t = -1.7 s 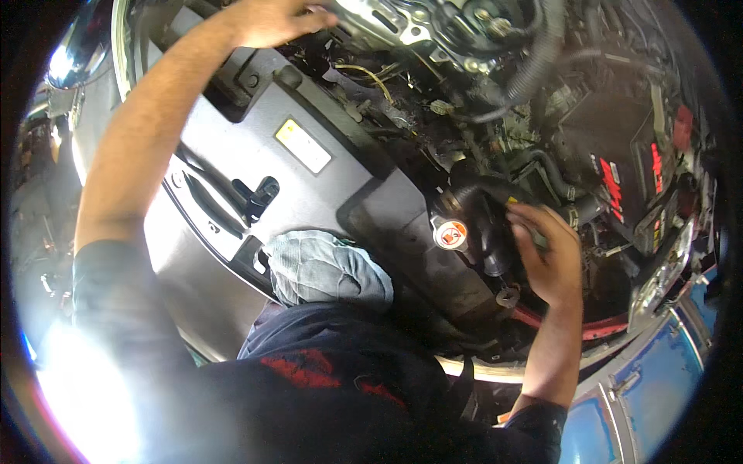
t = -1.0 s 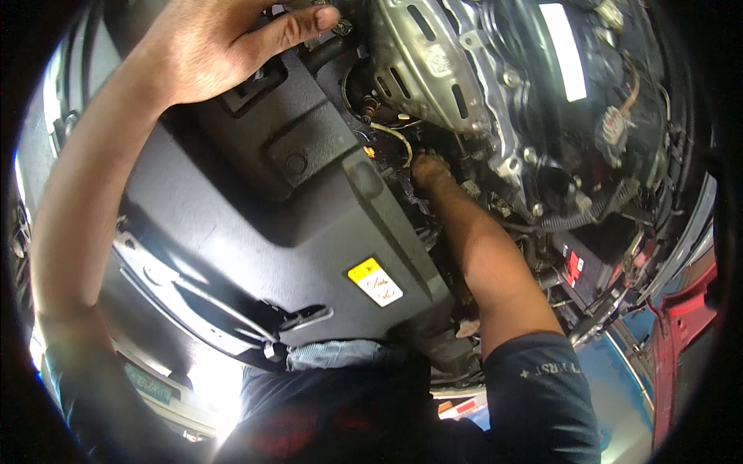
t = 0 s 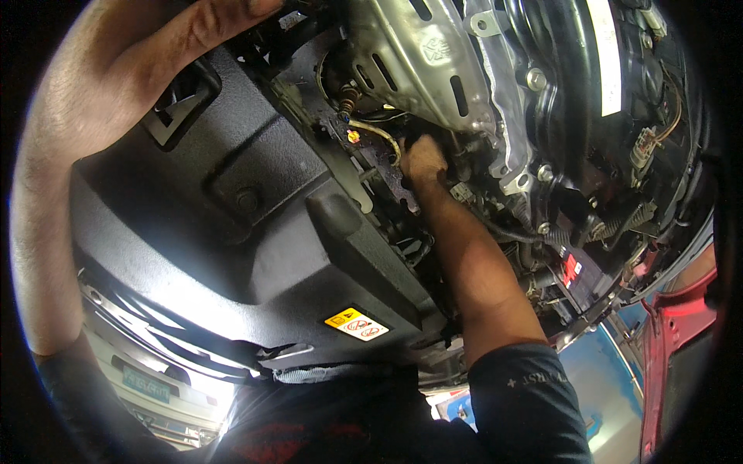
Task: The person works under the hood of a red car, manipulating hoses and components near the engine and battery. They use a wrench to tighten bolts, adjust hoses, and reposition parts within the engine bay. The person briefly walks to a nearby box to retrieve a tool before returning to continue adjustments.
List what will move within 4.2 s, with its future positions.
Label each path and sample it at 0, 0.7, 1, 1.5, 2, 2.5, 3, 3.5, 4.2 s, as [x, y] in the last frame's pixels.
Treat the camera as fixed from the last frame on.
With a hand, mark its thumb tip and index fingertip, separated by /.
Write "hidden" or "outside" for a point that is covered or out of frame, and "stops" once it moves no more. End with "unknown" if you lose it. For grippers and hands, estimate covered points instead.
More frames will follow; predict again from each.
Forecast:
black rubber hose: [298, 35] [298, 35] [298, 35] [298, 35] [298, 35] [298, 35] [298, 35] [298, 35] [307, 48]
left hand: [218, 4]/[194, 1] [218, 9]/outside [208, 8]/outside outside [200, 5]/outside outside [206, 3]/outside outside [361, 144]/[346, 81]
right hand: [405, 147]/[412, 152] [409, 149]/[412, 151] [412, 148]/[413, 150] [411, 159]/[410, 154] [399, 187]/[402, 189] [409, 157]/[401, 168] [412, 176]/[411, 176] [448, 223]/[448, 208] [452, 355]/[461, 349]

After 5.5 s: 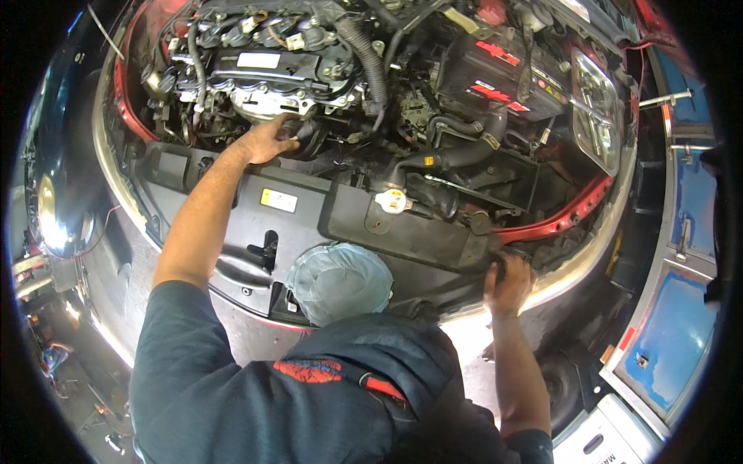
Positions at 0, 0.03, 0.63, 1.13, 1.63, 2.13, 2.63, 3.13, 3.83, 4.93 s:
black rubber hose: [309, 133] [310, 134] [323, 113] [319, 105] [317, 103] [311, 106] [308, 104] [331, 128] hidden hidden
left hand: [299, 146]/[298, 122] [298, 146]/[299, 121] [323, 130]/[318, 115] [318, 121]/[311, 112] [314, 116]/[306, 109] [311, 120]/[304, 108] [308, 118]/[303, 108] [318, 138]/[320, 123] [337, 139]/[339, 122] [304, 155]/[299, 145]

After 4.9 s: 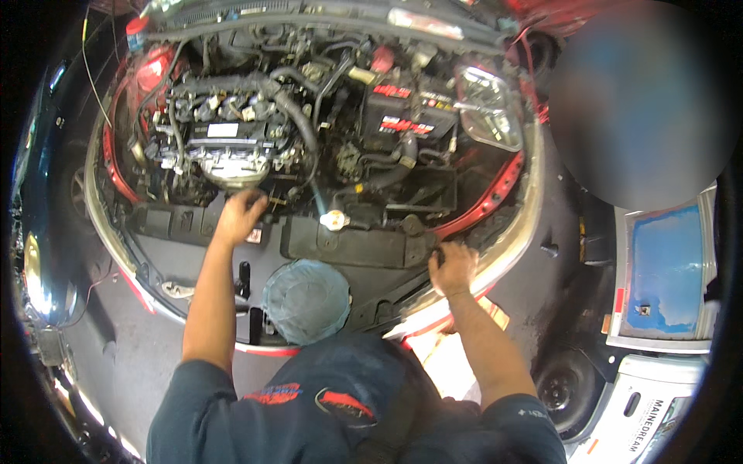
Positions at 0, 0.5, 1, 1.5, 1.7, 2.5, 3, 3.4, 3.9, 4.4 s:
silver combination wrench: hidden hidden hidden hidden hidden hidden hidden [176, 118] [176, 118] [190, 131]
left hand: [264, 201]/[259, 197] [247, 313]/[247, 309] [300, 445]/[305, 446] [266, 445]/[276, 442] [230, 449]/[239, 447] [140, 394]/[148, 394] [103, 319]/[106, 318] [86, 195]/[90, 198] [149, 126]/[150, 131] [185, 148]/[185, 151]
right hand: [434, 255]/[442, 247] [431, 248]/[439, 239] [438, 235]/[446, 222] [320, 372]/[321, 365] [251, 365]/[258, 359] [78, 282]/[82, 278] [91, 215]/[99, 210] [127, 72]/[135, 69] [146, 78]/[148, 87] [152, 87]/[151, 96]

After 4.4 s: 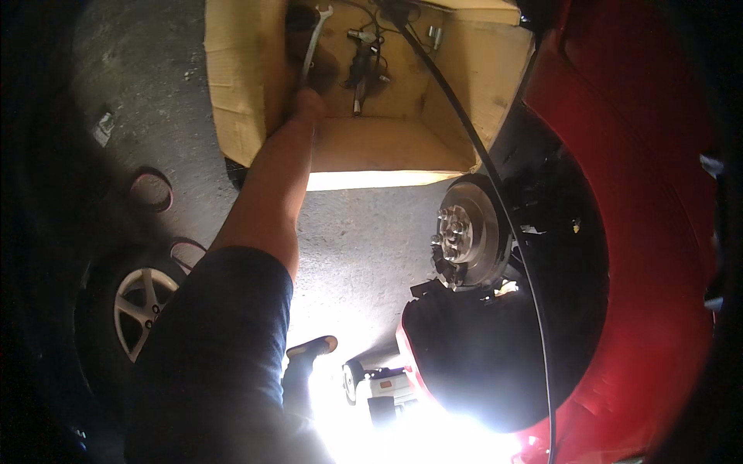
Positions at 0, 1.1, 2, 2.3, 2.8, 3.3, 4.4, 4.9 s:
bent metal bracket with wire clip: hidden [328, 179] outside outside outside [450, 443] [529, 399] [545, 390]
silver combination wrench: [312, 49] [345, 76] hidden hidden hidden hidden hidden hidden
left hand: [317, 100]/[313, 102] [287, 239]/[285, 228] outside/[380, 462] outside outside/[442, 461] [458, 443]/[457, 443] [511, 407]/[518, 402] [529, 395]/[530, 390]
right hand: [569, 409]/[562, 407] [554, 429]/[556, 421] outside outside outside [436, 445]/[440, 442] [523, 401]/[524, 398] [541, 391]/[542, 386]

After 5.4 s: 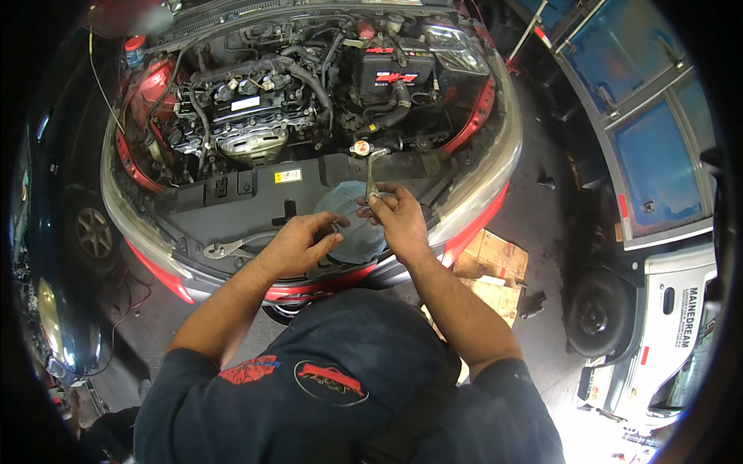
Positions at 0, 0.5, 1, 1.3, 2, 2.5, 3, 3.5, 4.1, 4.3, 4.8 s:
bent metal bracket with wire clip: [370, 174] [324, 145] [315, 131] [305, 139] [308, 145] [303, 145] [309, 141] [306, 139] [314, 135] [314, 134] [320, 136]
left hand: [341, 239]/[343, 223] [322, 180]/[314, 171] [311, 142]/[300, 147] [297, 148]/[290, 147] [306, 143]/[297, 151] [298, 153]/[292, 149] [298, 143]/[294, 144] [296, 134]/[291, 144] [312, 153]/[310, 149] [314, 151]/[311, 145] [312, 149]/[317, 149]
right hand: [370, 198]/[375, 188] [328, 170]/[327, 165] [426, 157]/[421, 153] [446, 160]/[444, 155] [458, 155]/[457, 152] stops

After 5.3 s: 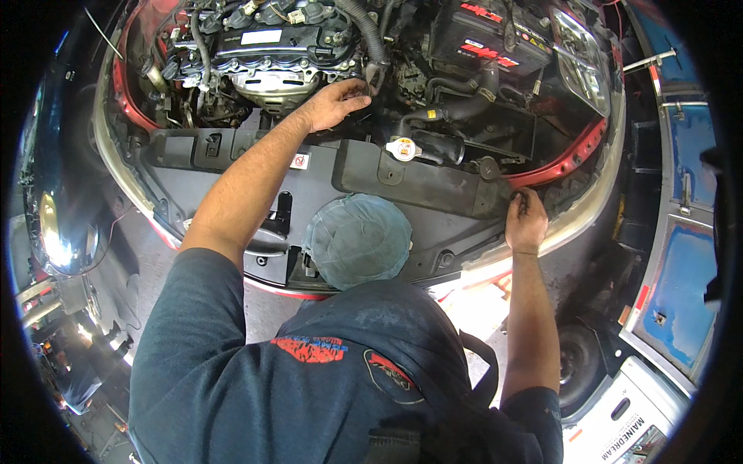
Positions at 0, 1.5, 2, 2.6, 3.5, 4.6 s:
bent metal bracket with wire clip: [370, 79] [340, 103] [329, 105] hidden hidden hidden
left hand: [371, 100]/[370, 92] [333, 113]/[339, 106] [324, 117]/[329, 113] [336, 109]/[327, 111] [330, 102]/[331, 98] [341, 98]/[342, 94]

